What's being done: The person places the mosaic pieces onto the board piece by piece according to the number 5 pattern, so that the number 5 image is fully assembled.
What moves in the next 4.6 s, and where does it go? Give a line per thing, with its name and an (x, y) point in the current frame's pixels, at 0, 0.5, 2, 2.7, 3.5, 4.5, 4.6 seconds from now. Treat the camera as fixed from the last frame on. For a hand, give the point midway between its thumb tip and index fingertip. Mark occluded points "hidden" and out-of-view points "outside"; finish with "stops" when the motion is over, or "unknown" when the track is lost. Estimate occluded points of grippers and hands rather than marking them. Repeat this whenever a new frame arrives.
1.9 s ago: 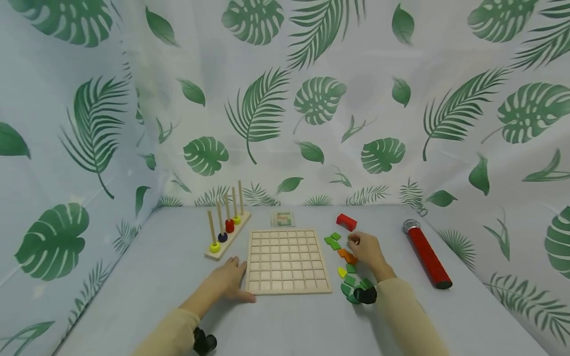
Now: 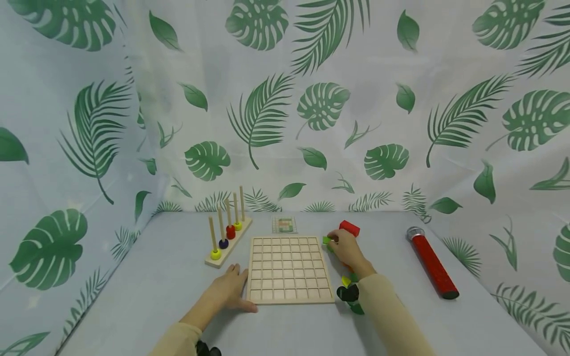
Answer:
light green square tile: (327, 240) (307, 244) stops
right hand: (338, 239) (317, 243) (322, 242) (351, 239) (348, 243) stops

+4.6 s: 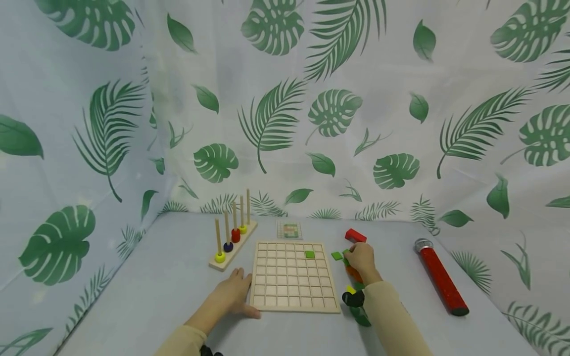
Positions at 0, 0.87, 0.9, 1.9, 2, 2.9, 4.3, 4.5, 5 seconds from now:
light green square tile: (346, 252) (334, 246) (332, 245) (300, 251) stops
right hand: (357, 253) (344, 245) (342, 245) (309, 251) (309, 251) (308, 251) (349, 250) (350, 251) (348, 255)

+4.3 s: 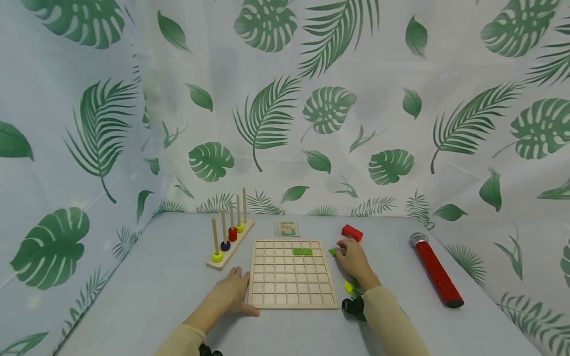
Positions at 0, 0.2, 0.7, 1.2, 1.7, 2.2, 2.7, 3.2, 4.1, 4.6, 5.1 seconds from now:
light green square tile: (333, 251) (333, 251) (335, 251) (334, 249) (323, 244) (304, 244) (290, 247) stops
right hand: (346, 247) (347, 248) (345, 251) (345, 249) (336, 243) (315, 243) (302, 247) (299, 249) (301, 248) (303, 248) (330, 251)

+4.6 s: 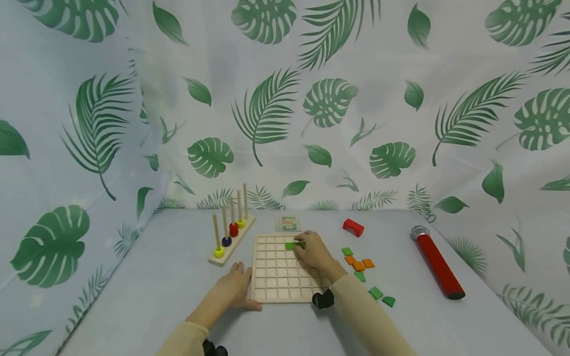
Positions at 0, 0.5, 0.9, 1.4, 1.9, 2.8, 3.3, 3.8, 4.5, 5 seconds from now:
dark green quarter-circle tile: hidden (355, 297) (355, 297) (355, 297) (355, 297) (349, 296) (340, 278) (319, 262) (295, 248) (284, 247)
right hand: (304, 243) (332, 245) (354, 258) (367, 276) (365, 292) (358, 295) (349, 277) (328, 260) (301, 248) (292, 244)

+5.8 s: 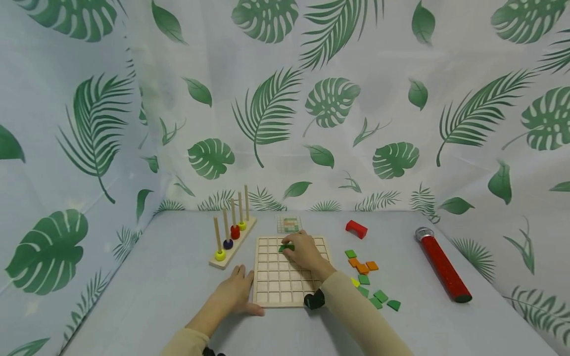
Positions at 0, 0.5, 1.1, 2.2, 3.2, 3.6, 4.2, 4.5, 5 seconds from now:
right hand: (291, 246) (293, 245) (302, 245) (348, 255) (373, 288) (387, 264) (382, 263) (382, 263) (387, 260)

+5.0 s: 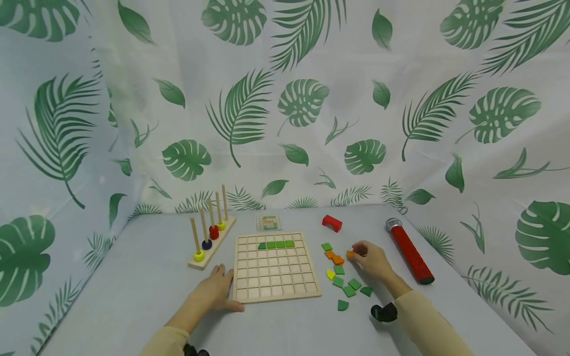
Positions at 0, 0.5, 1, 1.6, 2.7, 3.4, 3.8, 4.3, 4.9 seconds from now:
orange square tile: (351, 254) (322, 247) (295, 248) (267, 253) (261, 253) stops
right hand: (360, 250) (332, 245) (305, 245) (277, 251) (274, 248) (310, 233) (338, 235) (345, 239) (343, 253)

